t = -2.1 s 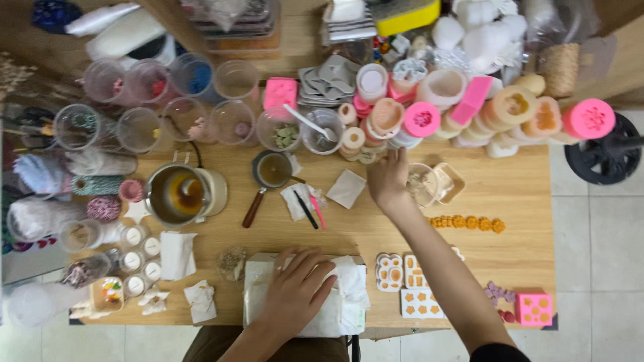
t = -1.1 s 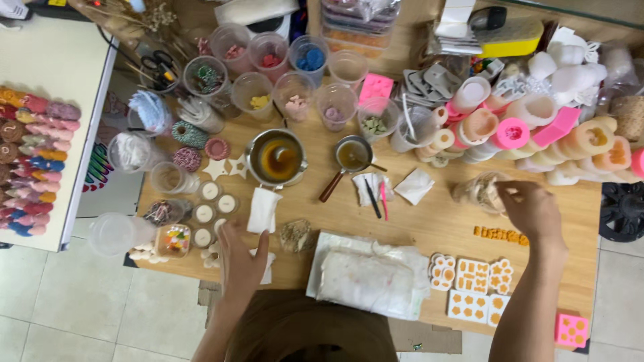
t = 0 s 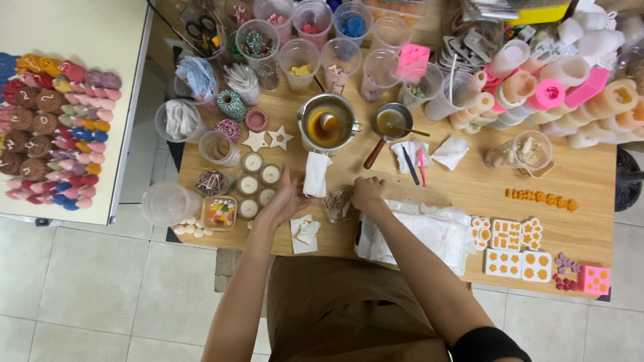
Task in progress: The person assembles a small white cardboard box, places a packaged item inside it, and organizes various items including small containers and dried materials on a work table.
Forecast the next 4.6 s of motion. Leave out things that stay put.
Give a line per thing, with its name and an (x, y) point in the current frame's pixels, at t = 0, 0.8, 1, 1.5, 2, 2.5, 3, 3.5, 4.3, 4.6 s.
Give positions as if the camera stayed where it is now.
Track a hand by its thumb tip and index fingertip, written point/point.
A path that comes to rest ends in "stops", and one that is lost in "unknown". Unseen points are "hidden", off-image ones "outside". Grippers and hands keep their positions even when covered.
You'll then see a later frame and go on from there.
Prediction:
clear cup of dried flowers: (339, 203) (439, 186) (533, 154) (535, 127) (536, 131) (536, 139) stops
steel melting pot with white-wrapped handle: (326, 123) (326, 123) (326, 123) (326, 123) (326, 123) (326, 123) (333, 117) (329, 120) (331, 115) (311, 112)
left hand: (284, 165)/(304, 178) (276, 187)/(288, 195) (276, 193)/(287, 202) (274, 196)/(287, 206) (273, 195)/(284, 207) (279, 171)/(288, 178) (313, 149)/(338, 168) (315, 162)/(320, 169) (310, 156)/(318, 164) (289, 163)/(301, 171)
right hand: (355, 194)/(360, 185) (468, 176)/(468, 174) (566, 156)/(565, 156) (576, 123)/(588, 125) (580, 128)/(591, 129) (574, 152)/(581, 161) (409, 175)/(416, 174) (405, 174)/(411, 170) (387, 151)/(385, 164) (385, 163)/(384, 171)

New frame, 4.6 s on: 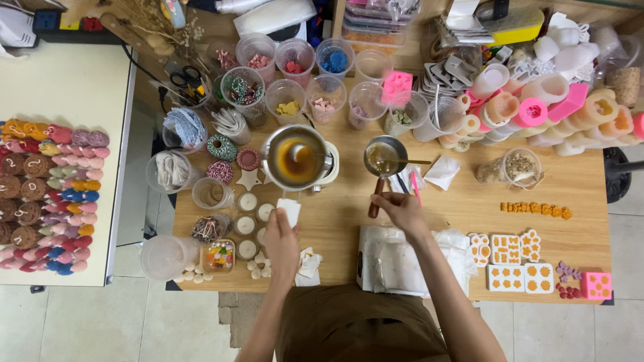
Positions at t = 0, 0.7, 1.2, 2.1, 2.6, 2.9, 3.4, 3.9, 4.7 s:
steel melting pot with white-wrapped handle: (297, 158) (270, 191) (393, 171) (373, 129) (389, 145) (406, 143) (389, 145) (391, 146) (393, 151)
small saucepan with wooden handle: (385, 157) (317, 158) (325, 152) stops
folded white tissue: (442, 172) (442, 172) (442, 172) (442, 172) (442, 172) (442, 172) (442, 172) (446, 162) (464, 171)
left hand: (279, 210)/(292, 215) (251, 256)/(264, 261) (355, 204)/(363, 214) (335, 179)/(348, 191) (358, 188)/(368, 196) (372, 180)/(380, 193) (354, 164)/(358, 178) (357, 163)/(359, 179) (333, 189)/(337, 190)
right hand: (374, 198)/(374, 205) (311, 203)/(314, 207) (415, 199)/(420, 200) (384, 161)/(380, 147) (402, 166)/(400, 153) (432, 182)/(433, 177) (456, 176)/(455, 175) (445, 169)/(448, 175) (461, 181)/(463, 190)

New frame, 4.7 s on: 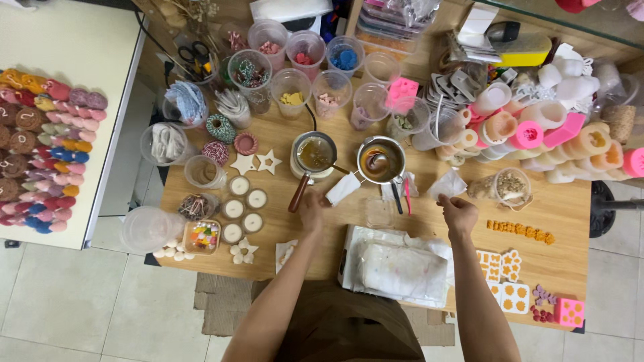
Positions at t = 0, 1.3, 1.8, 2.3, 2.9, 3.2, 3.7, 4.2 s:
clear cup of dried flowers: (511, 186) (511, 186) (511, 186) (511, 186) (524, 167) (526, 166) (510, 167) (288, 271)
clear cup of beige dried pieces: (484, 188) (484, 188) (484, 188) (484, 188) (484, 188) (484, 188) (489, 173) (300, 248)
folded white tissue: (447, 186) (431, 201) (387, 236) (408, 232) (444, 197) stops
left hand: (312, 188)/(318, 189) (297, 211)/(297, 210) (386, 243)/(385, 242) (376, 259)/(373, 259) (384, 254)/(386, 251) (382, 251)/(382, 245) (366, 262)/(364, 257) (281, 322)/(217, 267)
right hand: (441, 196)/(442, 204) (431, 210)/(429, 217) (411, 253)/(420, 253) (443, 245)/(439, 245) (526, 192)/(519, 178) (546, 188)/(552, 168) (488, 180)/(526, 143) (291, 309)/(271, 239)

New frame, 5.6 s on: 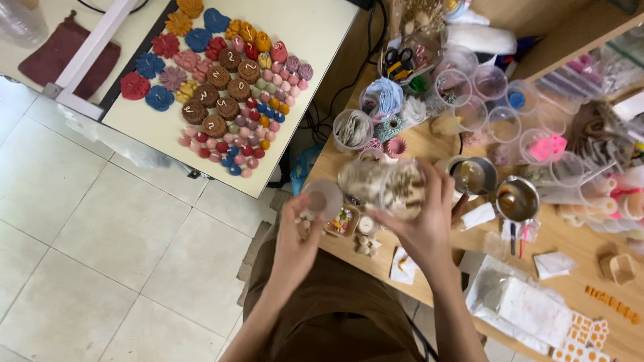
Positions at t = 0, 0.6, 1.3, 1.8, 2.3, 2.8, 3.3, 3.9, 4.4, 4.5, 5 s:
clear cup of dried flowers: (402, 189) (340, 152) (330, 162) (321, 157) (335, 164) stops
clear cup of beige dried pieces: (364, 181) (331, 156) (326, 166) (316, 163) (336, 170) stops
left hand: (321, 219)/(307, 198) (267, 181)/(267, 168) (309, 143)/(306, 133) (291, 149)/(291, 138) (227, 149)/(230, 153) (100, 194)/(116, 192) (43, 188)/(32, 168) outside outside outside outside
right hand: (368, 214)/(419, 162) (311, 155)/(357, 131) (301, 164)/(352, 141) (294, 159)/(352, 131) (301, 180)/(346, 164) (215, 158)/(247, 123) (133, 137)/(142, 91) outside outside outside outside

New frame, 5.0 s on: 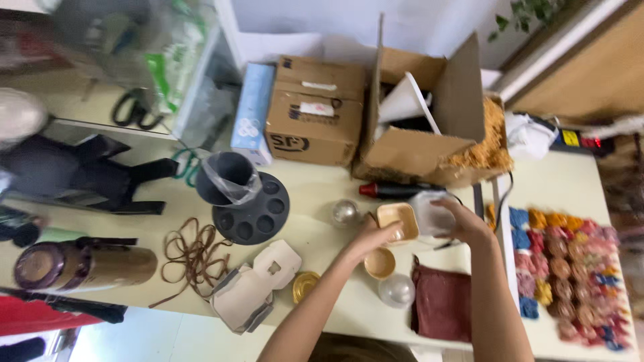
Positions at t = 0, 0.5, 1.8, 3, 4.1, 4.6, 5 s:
stack of square kraft paper tubs: (396, 223) (405, 217) outside outside outside outside outside
stack of clear plastic lids: (433, 214) (451, 220) outside outside outside stops
left hand: (396, 223)/(390, 220) (397, 217)/(386, 207) outside outside outside outside outside
right hand: (441, 202)/(432, 201) (460, 211)/(455, 205) outside outside outside outside outside

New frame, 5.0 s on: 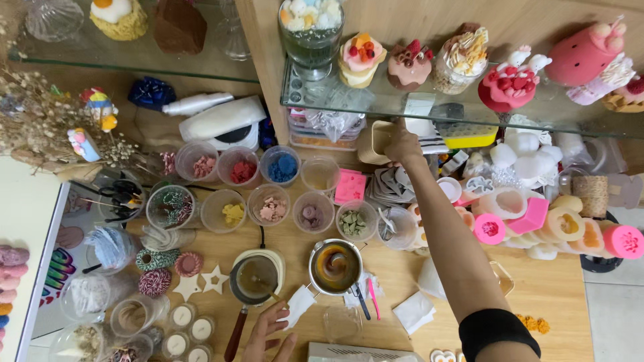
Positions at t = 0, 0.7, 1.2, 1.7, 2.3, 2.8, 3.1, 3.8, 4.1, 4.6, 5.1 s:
stack of clear plastic lids: (430, 278) (430, 278) (430, 278) (445, 277) (442, 277) (436, 286) (452, 289) (402, 149) (400, 108) hidden hidden
left hand: (292, 336)/(279, 303) (291, 337)/(282, 305) (281, 345)/(278, 312) outside/(331, 338) (335, 356)/(336, 331) (334, 355)/(335, 331) (334, 350)/(333, 327) (311, 335)/(311, 318) (309, 325)/(308, 310) (315, 306)/(314, 286) (333, 294)/(334, 283)
right hand: (392, 148)/(396, 120) (388, 153)/(397, 127) (473, 210)/(477, 205) (451, 281)/(453, 243) (447, 286)/(434, 254) (445, 290)/(436, 260) (464, 296)/(449, 253) (408, 150)/(425, 117) (405, 112)/(409, 99) (391, 113)/(408, 88) (371, 126)/(386, 120)

